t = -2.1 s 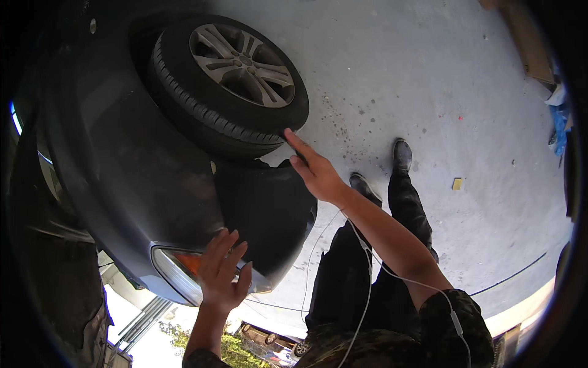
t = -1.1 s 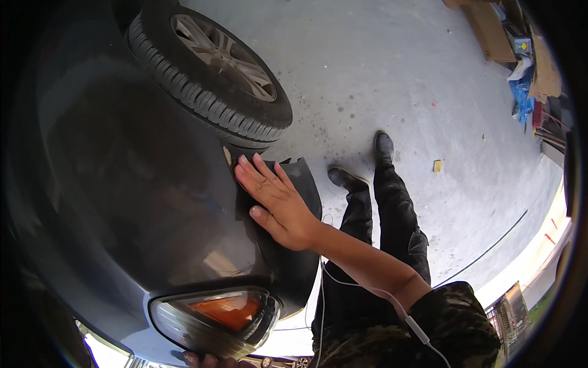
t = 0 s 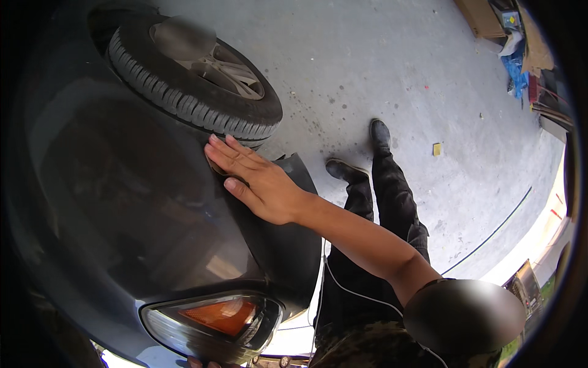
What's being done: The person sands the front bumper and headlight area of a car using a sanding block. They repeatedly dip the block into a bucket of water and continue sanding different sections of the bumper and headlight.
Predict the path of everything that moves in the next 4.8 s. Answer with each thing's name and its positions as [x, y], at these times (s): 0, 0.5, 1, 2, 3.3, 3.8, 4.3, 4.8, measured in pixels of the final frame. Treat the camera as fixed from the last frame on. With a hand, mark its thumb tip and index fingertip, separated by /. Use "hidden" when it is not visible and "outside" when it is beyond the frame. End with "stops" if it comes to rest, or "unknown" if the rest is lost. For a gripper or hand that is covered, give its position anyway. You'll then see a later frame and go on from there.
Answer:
black sandpaper-wrapped sanding block: [230, 173] [237, 193] [221, 167] [222, 170] [226, 179] [231, 188] [236, 197] [223, 175]

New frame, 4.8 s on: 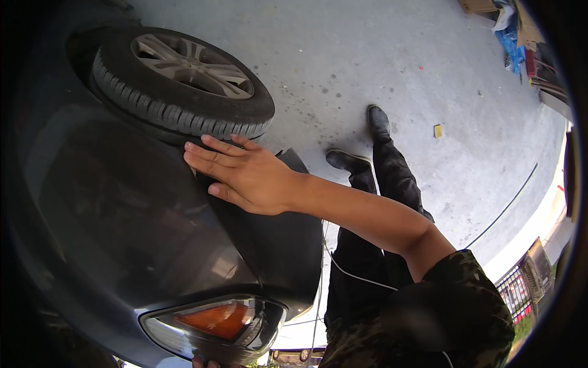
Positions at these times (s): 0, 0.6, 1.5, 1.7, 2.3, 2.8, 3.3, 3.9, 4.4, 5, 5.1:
black sandpaper-wrapped sanding block: [211, 180] [207, 174] [207, 177] [208, 175] [283, 209] [363, 143] [338, 133] [219, 178] stops
left hand: outside/[234, 363] outside/[235, 364] outside/[233, 358] [240, 364]/[226, 355] [230, 299]/[198, 269] [217, 195]/[185, 159] [233, 194]/[197, 165] [225, 361]/[203, 351] outside/[221, 358] stops
right hand: [221, 199]/[197, 166] [214, 196]/[192, 158] [219, 202]/[197, 165] [213, 197]/[191, 159] [281, 220]/[259, 189] [366, 134]/[347, 128] [335, 113]/[316, 111] [214, 180]/[201, 158] [217, 181]/[200, 155] [214, 187]/[195, 159] [215, 187]/[198, 162]

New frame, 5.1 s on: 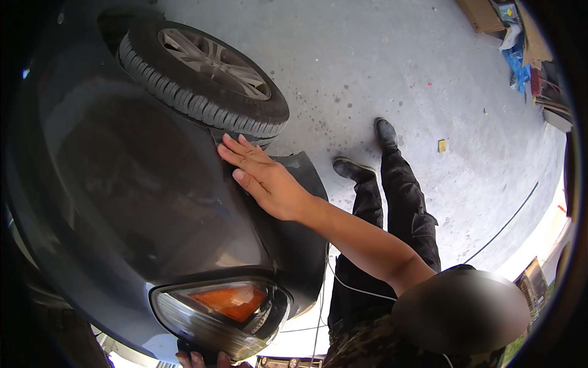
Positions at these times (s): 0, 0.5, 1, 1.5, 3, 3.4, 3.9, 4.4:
black sandpaper-wrapped sanding block: [237, 167] [235, 167] [241, 178] [228, 158] [239, 173] [229, 158] [253, 189] [394, 162]
left hand: [243, 362]/[222, 350] [241, 361]/[222, 348] [240, 362]/[220, 348] [240, 360]/[219, 347] [242, 360]/[218, 346] [242, 361]/[219, 346] [238, 356]/[212, 341] [278, 240]/[242, 201]
right hand: [237, 175]/[221, 150] [235, 179]/[220, 152] [239, 182]/[223, 156] [236, 181]/[223, 155] [236, 182]/[223, 154] [237, 183]/[224, 157] [258, 205]/[244, 181] [412, 163]/[388, 151]

